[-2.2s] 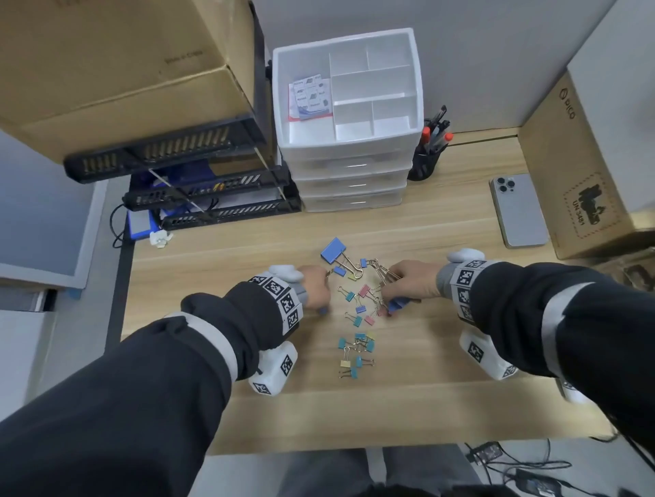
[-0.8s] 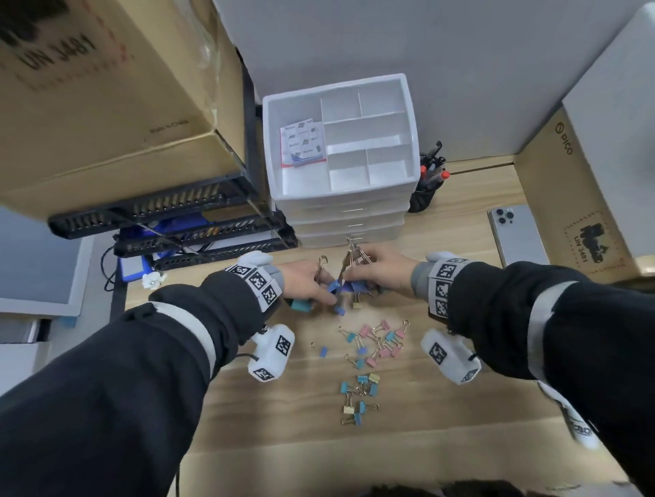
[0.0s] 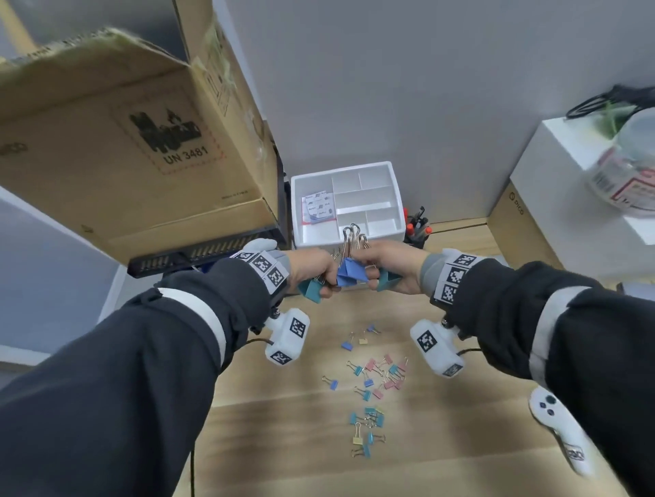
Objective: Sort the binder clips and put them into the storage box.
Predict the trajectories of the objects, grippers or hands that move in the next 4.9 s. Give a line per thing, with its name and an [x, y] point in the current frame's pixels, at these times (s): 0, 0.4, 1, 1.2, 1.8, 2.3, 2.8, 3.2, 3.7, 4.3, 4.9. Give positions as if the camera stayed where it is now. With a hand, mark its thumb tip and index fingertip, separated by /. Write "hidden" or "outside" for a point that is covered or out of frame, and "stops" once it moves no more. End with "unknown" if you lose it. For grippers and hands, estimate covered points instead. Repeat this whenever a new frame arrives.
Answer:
large blue binder clips: [351, 272] [368, 194] [376, 200] [373, 201] [380, 200] stops
large teal binder clip: [312, 290] [327, 224] [342, 210] [339, 210] [347, 198] [347, 193] [346, 204] stops
large teal binder clip: [387, 279] [401, 202] [386, 198] [381, 196] [368, 192] [357, 199] [355, 204] [357, 205] [346, 204] [353, 203] [353, 203]
left hand: [328, 281]/[335, 279] [342, 209]/[351, 208] [355, 161]/[361, 178] [360, 166]/[355, 186] [360, 169]/[351, 184] [356, 146]/[354, 170] [352, 149]/[351, 182] [350, 154]/[350, 183] [338, 173]/[334, 183] [312, 252]/[311, 262] [348, 359]/[357, 356]
right hand: [349, 252]/[353, 259] [365, 179]/[371, 180] [379, 191]/[383, 185] [372, 195]/[384, 171] [360, 164]/[363, 173] [353, 179]/[353, 177] [348, 183]/[350, 181] [349, 186]/[353, 184] [346, 198]/[353, 190] [362, 250]/[361, 244] [395, 387]/[406, 379]

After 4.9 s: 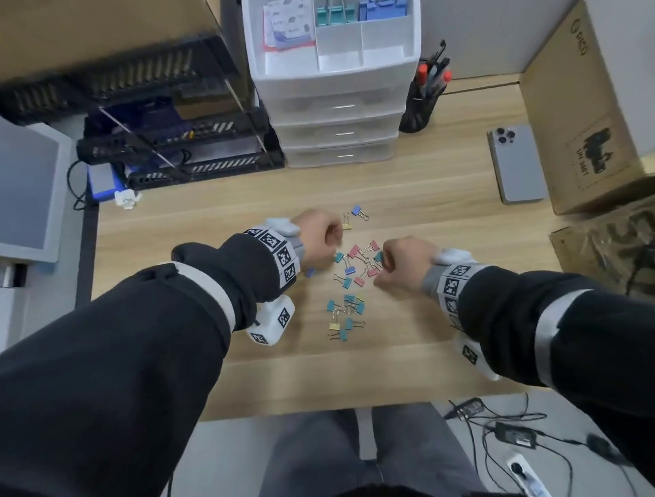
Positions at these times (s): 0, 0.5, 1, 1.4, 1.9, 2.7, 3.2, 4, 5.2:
small pink binder clips: [364, 262] [364, 262] [364, 262] [364, 262] hidden hidden hidden hidden [361, 179]
left hand: [328, 247]/[338, 244] [350, 254]/[365, 243] [343, 241]/[341, 247] [357, 292]/[346, 278] [366, 287]/[346, 277] [339, 251]/[326, 266] [317, 246]/[311, 261] [315, 244]/[307, 261] [356, 145]/[357, 142]
right hand: [379, 278]/[394, 269] [394, 273]/[397, 273] [396, 256]/[383, 248] [396, 242]/[398, 244] [367, 275]/[384, 274] [393, 245]/[386, 255] [381, 216]/[374, 231] [369, 249]/[376, 245] [341, 160]/[335, 168]

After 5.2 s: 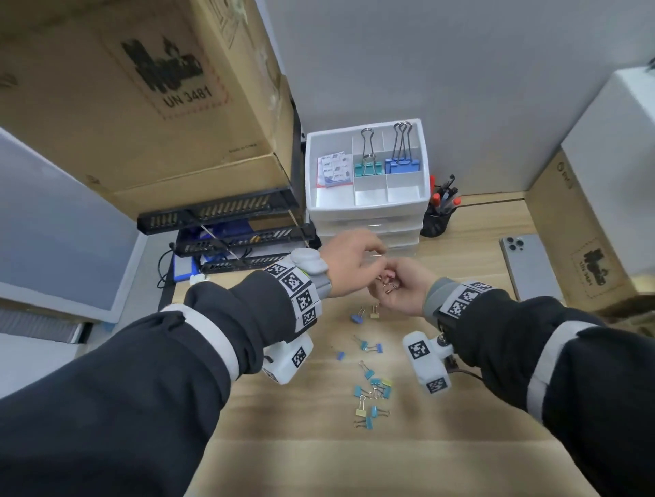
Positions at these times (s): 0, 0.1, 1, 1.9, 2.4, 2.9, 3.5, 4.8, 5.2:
small pink binder clips: [387, 279] [391, 262] [404, 89] [362, 138] [362, 141] hidden hidden hidden hidden
left hand: [382, 257]/[383, 254] [367, 233]/[370, 233] [370, 153]/[372, 132] [336, 164]/[334, 164] [336, 163]/[334, 164] [334, 209]/[335, 214] [330, 335]/[335, 333] [350, 363]/[346, 372] [354, 358]/[346, 360]
right hand: [371, 262]/[366, 269] [378, 248]/[373, 254] [388, 90]/[388, 91] [365, 136]/[362, 139] [359, 110]/[359, 109] [349, 153]/[351, 158] [421, 310]/[420, 317] [388, 390]/[393, 379] [408, 379]/[406, 376]

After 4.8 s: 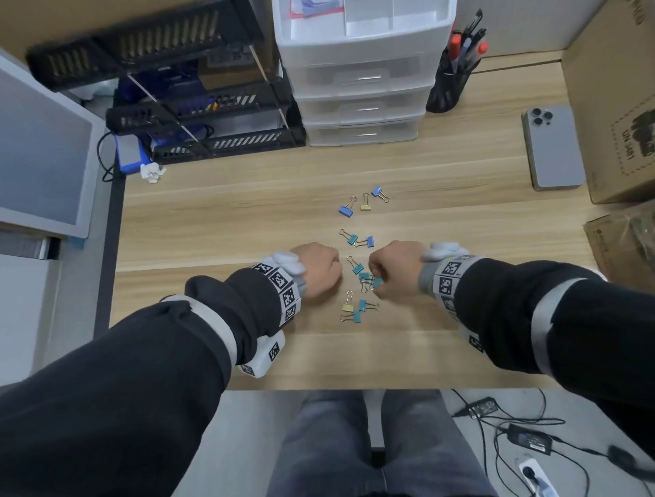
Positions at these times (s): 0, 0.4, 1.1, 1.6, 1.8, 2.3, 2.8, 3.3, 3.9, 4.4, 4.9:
small teal binder clip: [352, 239] [352, 239] [352, 239] [352, 239] [352, 239] [352, 239] [352, 239] [352, 239] [352, 239] [352, 239] [375, 229]
small teal binder clip: [358, 268] [358, 268] [355, 271] [343, 254] hidden hidden hidden hidden hidden hidden hidden
small teal binder clip: [362, 305] [362, 305] [363, 305] [370, 294] [373, 290] hidden hidden hidden hidden hidden hidden
left hand: [336, 262]/[331, 273] [340, 258]/[332, 261] [353, 276]/[359, 267] [348, 254]/[343, 243] [342, 249]/[340, 251] [371, 264]/[342, 263] [374, 271]/[347, 262] [349, 255]/[334, 263] [326, 247]/[328, 253] [343, 244]/[349, 232] [349, 239]/[347, 239]
right hand: [378, 289]/[384, 277] [401, 276]/[398, 273] [365, 307]/[366, 291] [374, 297]/[373, 292] [379, 296]/[388, 290] [407, 268]/[422, 265] [411, 264]/[406, 263] [380, 261]/[381, 277] [358, 321]/[365, 308] [396, 278]/[389, 276] [418, 256]/[412, 257]

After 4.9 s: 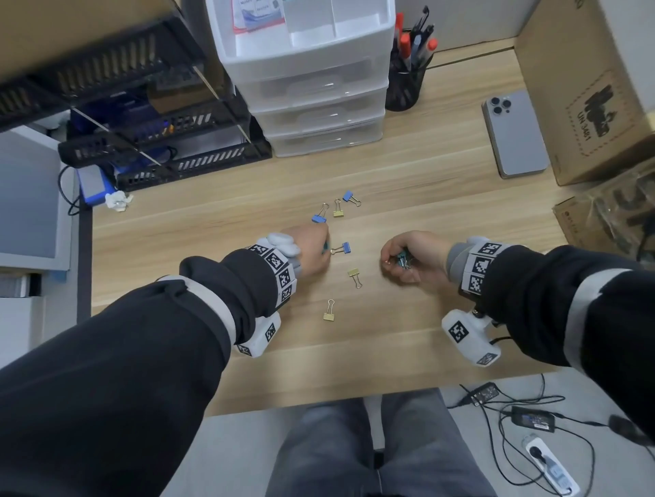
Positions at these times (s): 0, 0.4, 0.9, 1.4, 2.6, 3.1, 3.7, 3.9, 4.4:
small teal binder clip: [347, 236] [367, 224] hidden hidden hidden hidden hidden hidden hidden
left hand: [326, 247]/[323, 247] [368, 233]/[366, 218] [371, 183]/[376, 171] [331, 60]/[341, 58] outside outside [255, 5]/outside [252, 9]/[250, 4] [264, 124]/[268, 126]
right hand: [395, 257]/[388, 259] [356, 224]/[344, 226] [353, 165]/[342, 167] [340, 72]/[331, 85] outside outside outside outside [404, 17]/[405, 26]

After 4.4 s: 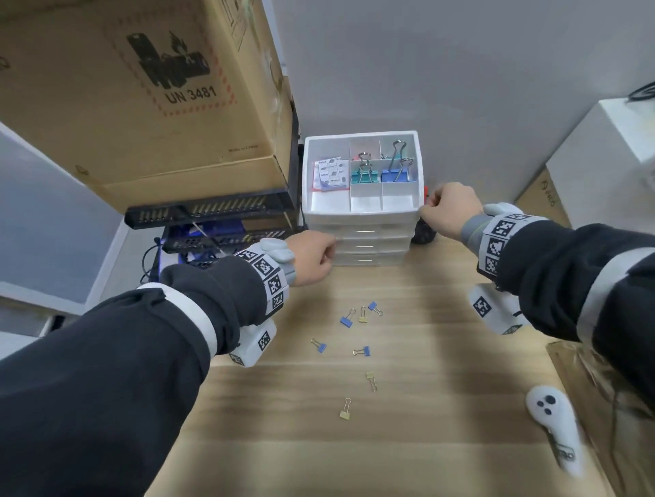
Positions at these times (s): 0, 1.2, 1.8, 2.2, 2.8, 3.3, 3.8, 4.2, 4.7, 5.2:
left hand: [325, 260]/[328, 261] [322, 326]/[327, 325] [348, 323]/[336, 314] [351, 314]/[340, 308] [383, 322]/[387, 308] [362, 319]/[367, 307] [352, 332]/[356, 326] [339, 356]/[335, 363] [349, 425]/[336, 409] [358, 381]/[337, 386]
right hand: [429, 211]/[429, 216] [385, 314]/[380, 321] [374, 307]/[377, 303] [391, 306]/[386, 319] [377, 298]/[369, 306] [391, 319]/[391, 326] [397, 346]/[395, 348] [365, 385]/[383, 382] [367, 382]/[377, 377] [378, 385]/[386, 383]

